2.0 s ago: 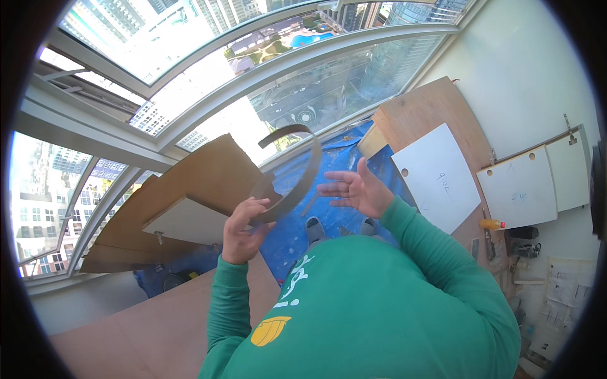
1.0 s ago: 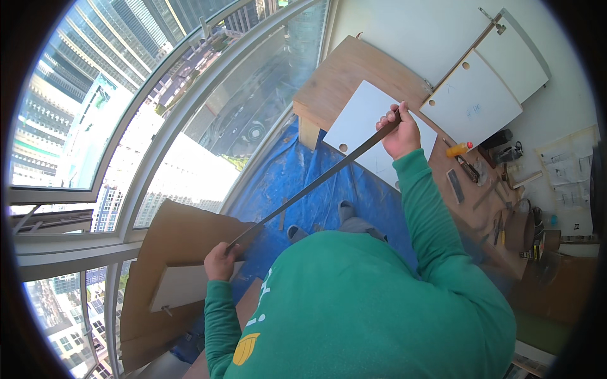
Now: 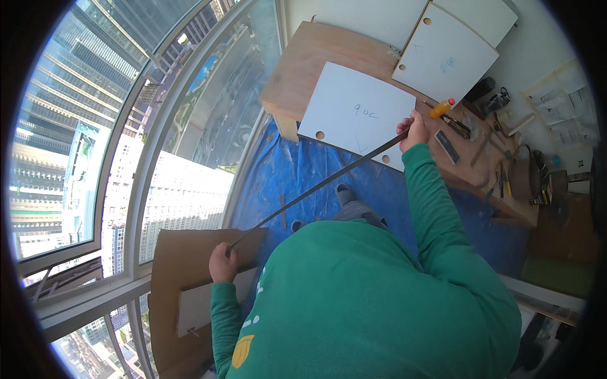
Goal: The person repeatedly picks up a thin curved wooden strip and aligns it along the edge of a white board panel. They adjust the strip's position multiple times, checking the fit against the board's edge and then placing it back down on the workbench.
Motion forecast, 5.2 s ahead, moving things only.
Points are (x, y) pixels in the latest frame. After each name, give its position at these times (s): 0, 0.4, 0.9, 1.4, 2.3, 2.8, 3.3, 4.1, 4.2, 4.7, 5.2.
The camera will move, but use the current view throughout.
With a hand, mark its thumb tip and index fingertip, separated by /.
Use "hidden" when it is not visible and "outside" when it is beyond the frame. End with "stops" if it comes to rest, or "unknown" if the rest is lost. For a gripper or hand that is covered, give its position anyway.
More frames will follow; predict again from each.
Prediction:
long curved wood veneer strip: (318, 187) (326, 192) (341, 216) (322, 216) (312, 219) (295, 236) (290, 225) (287, 208) (292, 218) (294, 212) (324, 219)
short wood veneer strip: (481, 149) (481, 149) (481, 149) (481, 149) (481, 149) (481, 149) (481, 149) (481, 149) (481, 149) (482, 146) (496, 141)
left hand: (235, 249)/(230, 249) (230, 250)/(224, 238) (241, 261)/(238, 252) (245, 259)/(240, 250) (261, 276)/(253, 271) (270, 268)/(274, 274) (290, 244)/(283, 232) (297, 236)/(291, 236) (298, 240)/(291, 240) (306, 242)/(297, 242) (331, 241)/(322, 240)
right hand: (413, 112)/(409, 114) (412, 120)/(402, 122) (377, 157)/(376, 164) (381, 133)/(380, 144) (307, 152)/(317, 161) (300, 164)/(305, 168) (279, 156)/(291, 167) (444, 173)/(446, 175) (448, 172)/(451, 174) (457, 166)/(461, 173) (477, 149)/(476, 148)

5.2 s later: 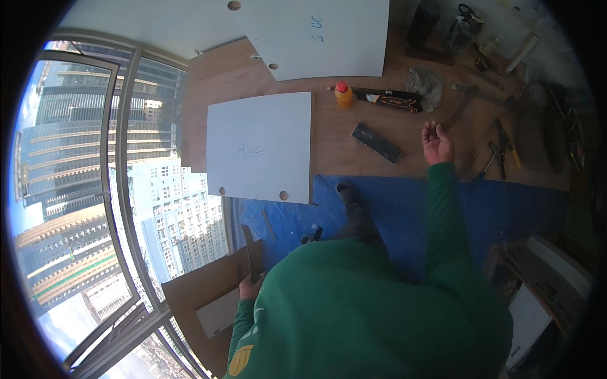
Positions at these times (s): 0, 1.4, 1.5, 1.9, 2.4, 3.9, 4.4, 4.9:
long curved wood veneer strip: (252, 261) (319, 337) (319, 338) (332, 323) (336, 319) (263, 352) (214, 354) (204, 325)
short wood veneer strip: (459, 111) (202, 356) (199, 356) (191, 345) (194, 338) (199, 328) stops
left hand: (258, 281)/(254, 279) (326, 334)/(329, 334) (326, 335)/(329, 335) (331, 321)/(339, 321) (329, 314)/(340, 312) (260, 348)/(268, 346) (233, 348)/(234, 348) (242, 344)/(237, 343)
right hand: (435, 126)/(434, 124) (209, 332)/(202, 327) (204, 332)/(197, 329) (191, 325)/(189, 322) (196, 322)/(194, 318) (211, 321)/(212, 317) (189, 340)/(191, 338) (177, 278)/(172, 276)

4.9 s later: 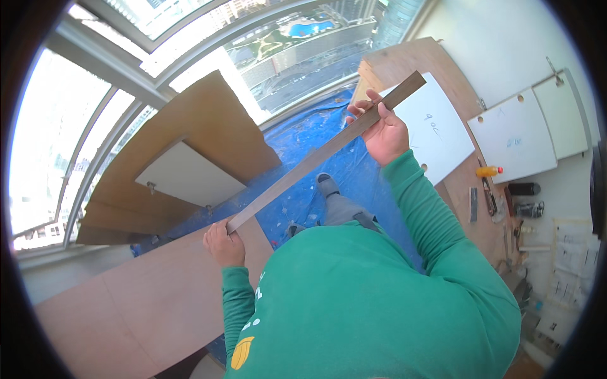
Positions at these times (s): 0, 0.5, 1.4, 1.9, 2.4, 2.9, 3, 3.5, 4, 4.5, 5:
long curved wood veneer strip: (308, 165) (436, 198) (459, 235) (454, 206) (471, 170) (495, 203) (505, 213) (509, 245) (502, 242) stops
white panel marked 9 UC: (432, 128) (432, 128) (432, 128) (432, 128) (432, 128) (432, 128) (432, 128) (432, 128) (432, 128) (432, 128) (420, 137)
left hand: (232, 230)/(227, 223) (342, 202)/(341, 198) (445, 166)/(450, 163) (439, 135)/(448, 129) (454, 138)/(466, 135) (478, 151)/(494, 139) (466, 146)/(480, 130) (334, 165)/(332, 159) (312, 179)/(306, 177) (360, 129)/(349, 132) (376, 106)/(359, 103)
right hand: (382, 105)/(366, 95) (474, 156)/(469, 153) (478, 243)/(475, 239) (463, 226)/(462, 222) (477, 202)/(470, 202) (499, 208)/(491, 208) (510, 221)/(504, 219) (503, 227)/(506, 225) (473, 227)/(477, 227) (466, 206)/(465, 208) (433, 185)/(429, 197)

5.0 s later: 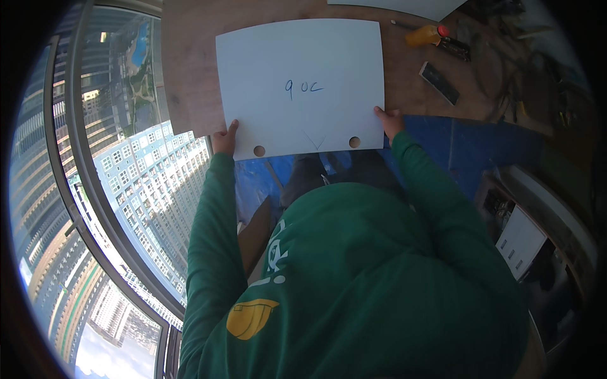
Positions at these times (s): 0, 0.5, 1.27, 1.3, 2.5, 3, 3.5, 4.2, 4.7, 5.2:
long curved wood veneer strip: (501, 71) (501, 71) (501, 71) (501, 71) (501, 71) (501, 71) (501, 71) (501, 71) (567, 85) hidden
white panel marked 9 UC: (303, 89) (294, 92) (270, 49) (269, 51) (279, 55) (283, 39) (382, 44) (366, 55) (312, 52) (313, 49)
left hand: (236, 122)/(227, 133) (228, 98)/(228, 107) (157, 72)/(168, 65) (157, 72)/(168, 66) (220, 127)/(215, 120) (133, 111)/(146, 112) (314, 56)/(313, 25) (320, 74)/(301, 44) (231, 74)/(205, 52) (189, 77)/(171, 58)
right hand: (375, 105)/(383, 111) (372, 106)/(375, 110) (399, 62)/(405, 47) (396, 61)/(402, 46) (388, 58)/(392, 42) (385, 48)/(386, 40) (404, 57)/(407, 44) (459, 65)/(465, 60) (559, 69)/(551, 50) unknown

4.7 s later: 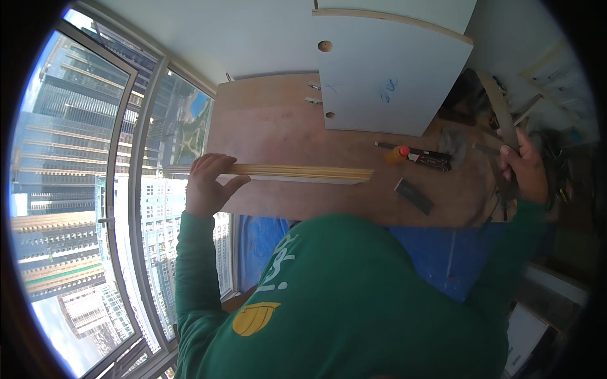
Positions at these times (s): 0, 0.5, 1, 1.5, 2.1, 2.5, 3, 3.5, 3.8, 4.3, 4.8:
long curved wood veneer strip: (514, 156) (460, 171) (370, 136) (296, 84) (229, 97) (204, 120) (178, 132) (190, 125) (198, 129) stops
white panel marked 9 UC: (283, 178) (290, 175) (274, 169) (264, 167) (242, 172) (241, 170) (229, 173) stops
left hand: (244, 179)/(233, 163) (222, 173)/(215, 157) (219, 164)/(209, 148) (206, 156)/(194, 142) (185, 145)/(171, 137) (185, 141)/(183, 131) (172, 147)/(181, 129) (170, 147)/(180, 128) (167, 148)/(177, 128) (171, 144)/(178, 128) (171, 143)/(179, 127)
right hand: (501, 146)/(496, 129) (434, 117)/(422, 76) (315, 103)/(306, 73) (285, 106)/(262, 82) (229, 103)/(197, 87) (191, 121)/(179, 110) (178, 139)/(167, 127) (186, 133)/(181, 119) (191, 136)/(189, 123) stops

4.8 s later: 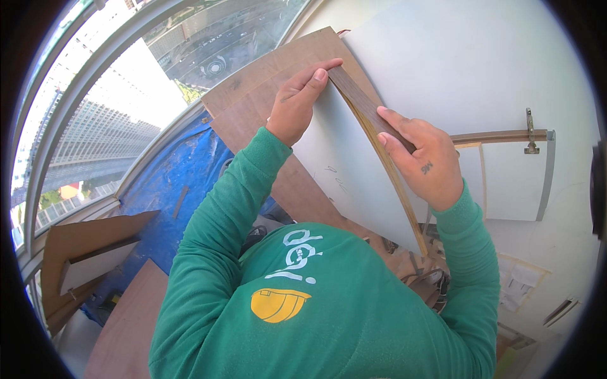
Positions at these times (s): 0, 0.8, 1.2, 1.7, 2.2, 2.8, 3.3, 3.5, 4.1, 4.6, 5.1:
long curved wood veneer strip: (412, 152) (407, 150) (407, 151) (404, 151) (406, 149) (401, 151) stops
right hand: (386, 136)/(384, 111) (383, 138)/(382, 113) (382, 138)/(381, 113) (379, 140)/(380, 113) (382, 137)/(383, 111) (377, 138)/(379, 114) stops

